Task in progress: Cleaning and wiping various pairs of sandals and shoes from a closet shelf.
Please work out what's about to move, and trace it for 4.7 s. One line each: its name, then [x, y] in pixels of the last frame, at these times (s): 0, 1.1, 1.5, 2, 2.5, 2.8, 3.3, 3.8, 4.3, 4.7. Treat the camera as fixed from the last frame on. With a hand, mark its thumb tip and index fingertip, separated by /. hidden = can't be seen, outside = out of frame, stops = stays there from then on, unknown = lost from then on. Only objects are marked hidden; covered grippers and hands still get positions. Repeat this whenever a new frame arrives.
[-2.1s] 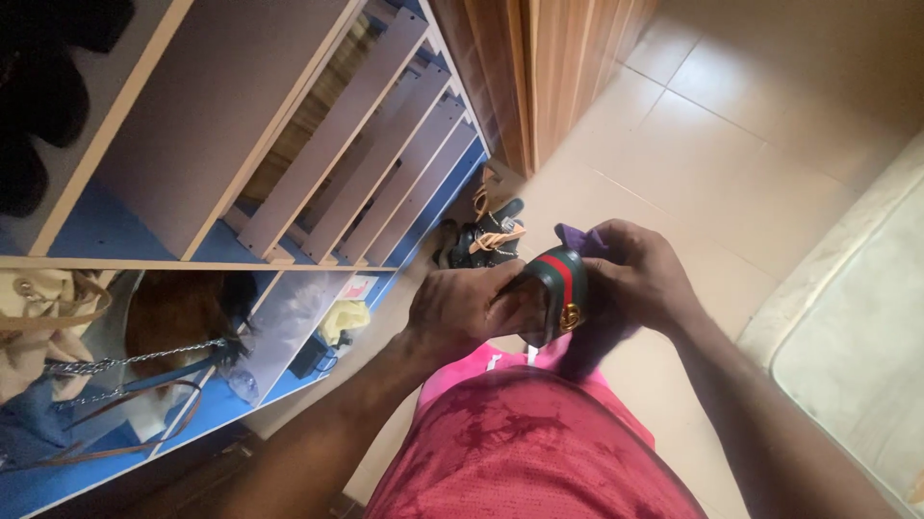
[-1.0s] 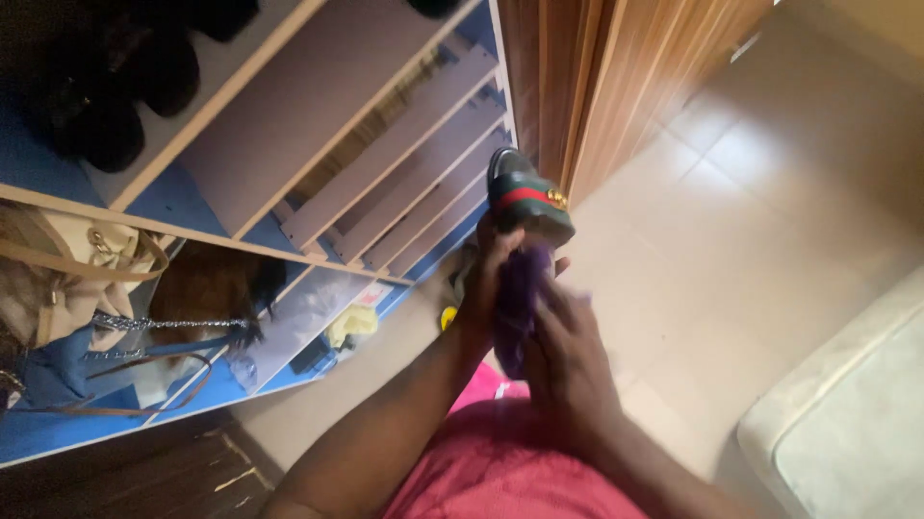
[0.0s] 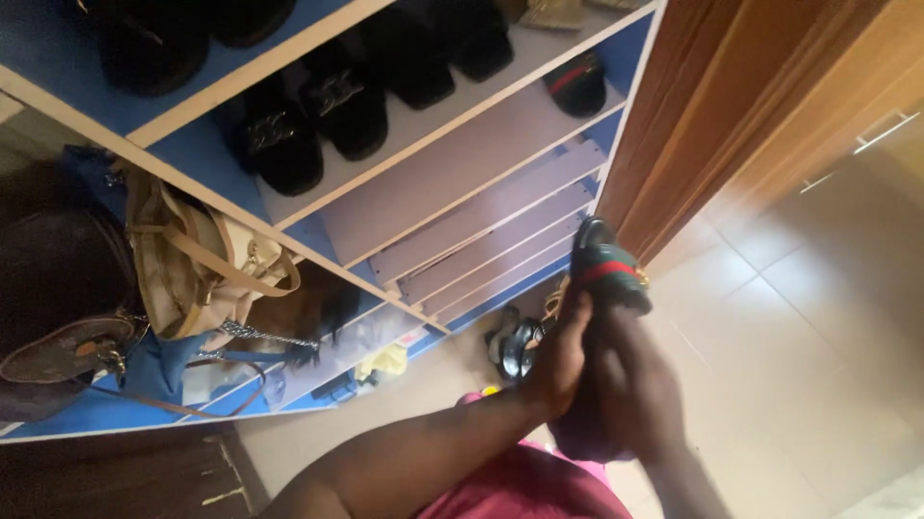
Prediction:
black slide sandal with red-green stripe and gold buckle: [606, 283] [531, 261] [511, 231] [492, 242] [488, 253] [528, 296] [530, 281] [523, 337] [571, 218] [556, 102]
purple cloth: [583, 411] [506, 371] [476, 323] [493, 355] [489, 362] [603, 294] [527, 331] [651, 328] [559, 321] [558, 183]
left hand: [571, 294]/[604, 284] [502, 263]/[548, 274] [478, 234]/[525, 238] [470, 221]/[517, 222] [461, 235]/[512, 239] [528, 321]/[537, 279] [519, 300]/[541, 258] [482, 334]/[528, 314] [524, 248]/[522, 199] [543, 184]/[534, 138]
right hand: [604, 360]/[608, 317] [517, 297]/[528, 289] [490, 309]/[497, 263] [492, 373]/[492, 326] [530, 393]/[510, 350] [587, 331]/[585, 299] [554, 302]/[561, 291] [585, 340]/[585, 347] [613, 268]/[597, 270] [583, 134]/[568, 145]

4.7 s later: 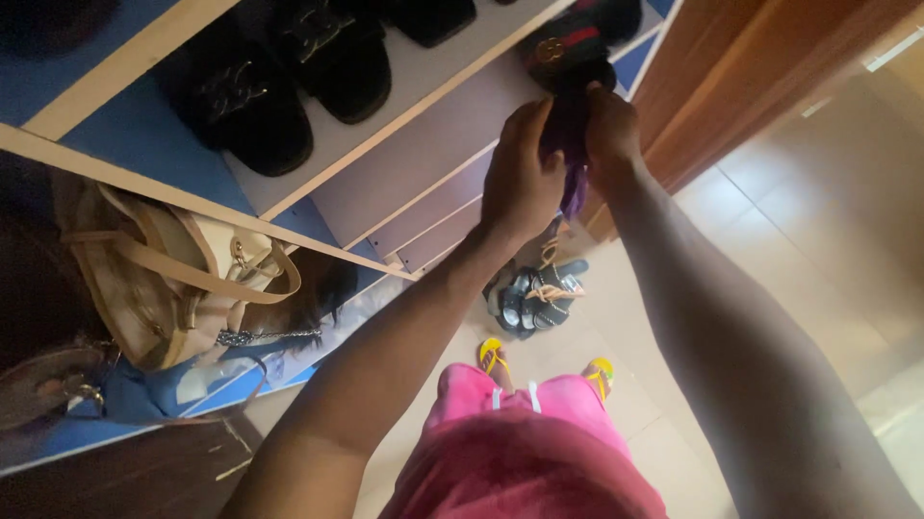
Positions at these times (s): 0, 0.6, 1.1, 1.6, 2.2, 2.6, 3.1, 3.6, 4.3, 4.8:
black slide sandal with red-green stripe and gold buckle: [566, 46] hidden hidden hidden hidden hidden hidden [566, 70] stops
purple cloth: [567, 144] [589, 151] [615, 347] [613, 383] [565, 406] [570, 408] [637, 390] [681, 380] [709, 403] [723, 332]
tan strappy sandal with clear heel: [549, 293] [549, 293] [549, 293] [549, 293] [549, 293] [546, 298] [537, 350] [577, 348] [609, 339] hidden
left hand: [559, 151]/[547, 95] [563, 136]/[561, 83] [607, 322]/[601, 326] [594, 379]/[586, 356] [547, 276]/[546, 256] [549, 295]/[547, 291] [528, 342]/[538, 330] [552, 333]/[572, 314] [681, 406]/[671, 307] [721, 382]/[731, 316]
right hand: [596, 84]/[577, 98] [591, 83]/[584, 104] [630, 320]/[606, 321] [618, 383]/[616, 358] [579, 414]/[565, 413] [583, 408]/[568, 401] [649, 388]/[633, 375] [668, 357]/[658, 353] [721, 369]/[691, 360] [739, 387]/[743, 343]

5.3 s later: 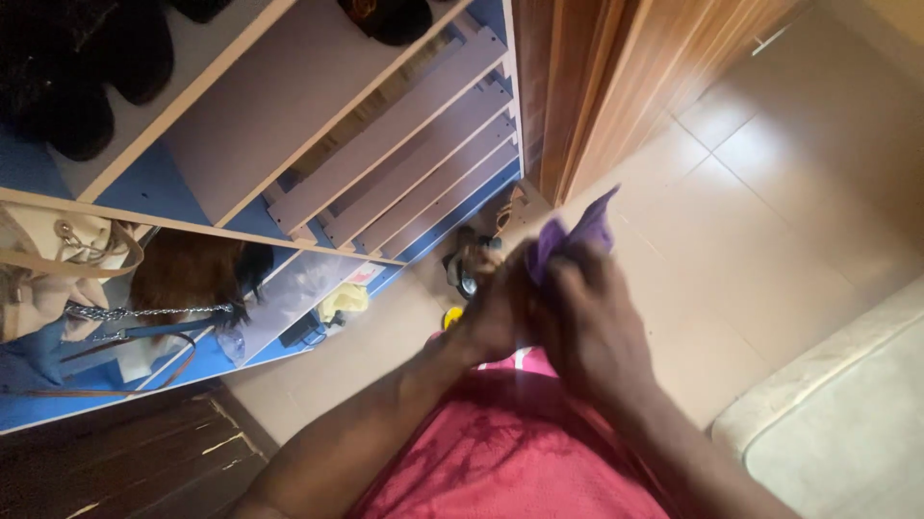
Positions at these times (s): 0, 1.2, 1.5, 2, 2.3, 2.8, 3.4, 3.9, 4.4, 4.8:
purple cloth: [570, 245] [550, 250] [591, 256] [532, 226] [547, 203] [531, 224] [557, 237] [638, 259] [569, 280] [560, 299]
tan strappy sandal with clear heel: hidden [506, 300] [514, 307] [521, 302] [507, 276] [527, 305] [583, 319] [532, 256] [475, 236] [477, 243]
left hand: [564, 310]/[555, 256] [474, 265]/[509, 249] [444, 246]/[528, 234] [459, 224]/[515, 227] [423, 209]/[506, 242] [436, 188]/[534, 213] [491, 202]/[527, 221] [560, 296]/[525, 203] [547, 273]/[541, 217] [529, 299]/[542, 233]
right hand: [545, 290]/[558, 253] [551, 267]/[560, 242] [566, 258]/[572, 249] [545, 268]/[537, 243] [545, 250]/[545, 226] [518, 264]/[532, 227] [543, 257]/[535, 216] [664, 194]/[654, 194] [562, 272]/[573, 241] [546, 286]/[564, 250]

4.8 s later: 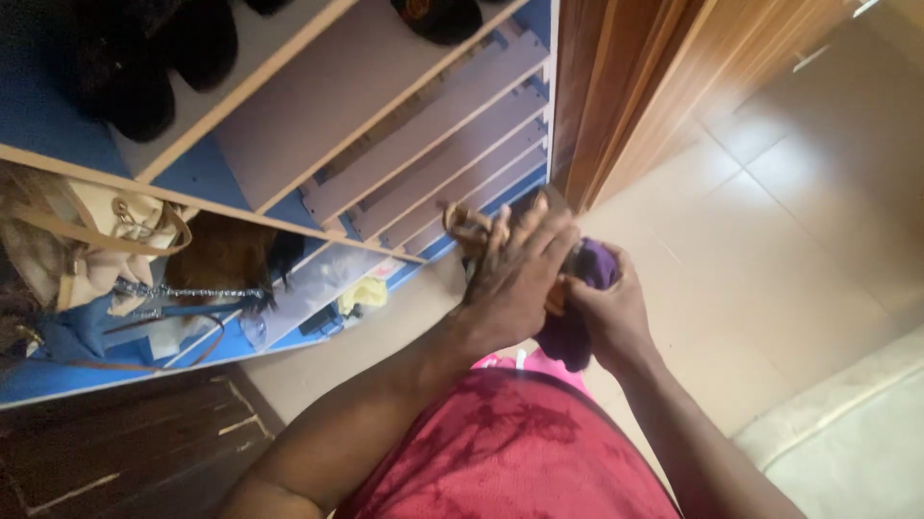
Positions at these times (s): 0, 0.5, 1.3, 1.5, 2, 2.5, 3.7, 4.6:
purple cloth: [580, 296] [557, 297] [593, 253] [570, 270] [584, 340] [572, 289] [565, 233] [553, 291]
tan strappy sandal with clear heel: [498, 238] [502, 205] [540, 192] [523, 196] [584, 253] [555, 187] [566, 182] [570, 202]
left hand: [551, 292]/[569, 228] [494, 226]/[529, 205] [515, 213]/[551, 206] [513, 214]/[546, 208] [544, 243]/[569, 243] [523, 204]/[559, 207] [528, 245]/[531, 218] [516, 209]/[550, 207]
right hand: [567, 282]/[587, 248] [575, 270]/[565, 240] [583, 250]/[592, 241] [568, 266]/[578, 249] [553, 301]/[559, 317] [582, 287]/[576, 278] [537, 299]/[547, 244] [544, 355]/[542, 294]

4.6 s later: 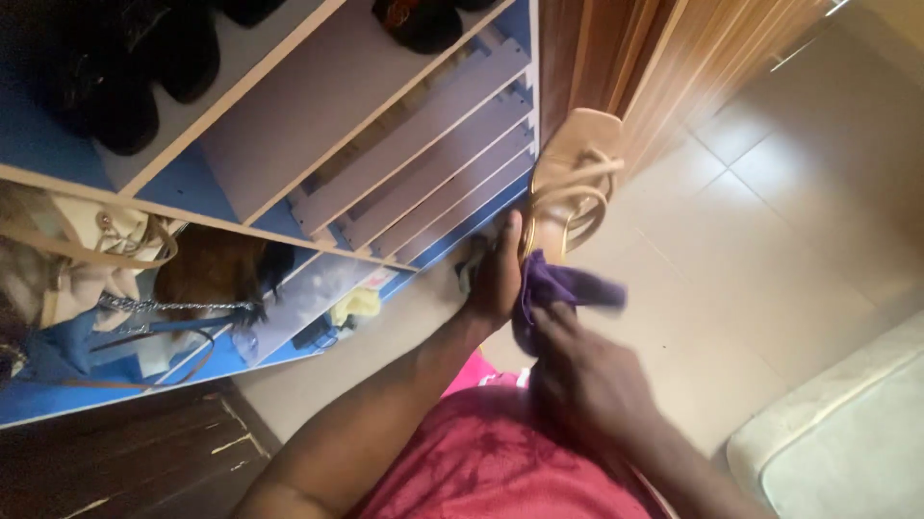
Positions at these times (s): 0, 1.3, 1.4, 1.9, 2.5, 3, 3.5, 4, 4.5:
purple cloth: [554, 296] [680, 301] [687, 264] [638, 240] [621, 228] [636, 226] [656, 275] [645, 304] [618, 256]
tan strappy sandal with clear heel: [569, 205] [570, 237] [593, 255] [587, 289] [577, 277] [587, 267] [598, 272] [550, 249] [560, 247]
left hand: [515, 213]/[549, 210] [542, 271]/[544, 259] [563, 287]/[562, 267] [576, 300]/[567, 288] [564, 302]/[553, 291] [561, 303]/[558, 290] [566, 306]/[565, 292] [541, 271]/[559, 265] [542, 270]/[567, 278]
right hand: [547, 361]/[544, 299] [702, 278]/[677, 264] [693, 253]/[672, 244] [611, 276]/[603, 270] [600, 280]/[591, 272] [622, 249]/[618, 239] [653, 235]/[664, 221] [660, 239]/[657, 237] [631, 214]/[637, 217]

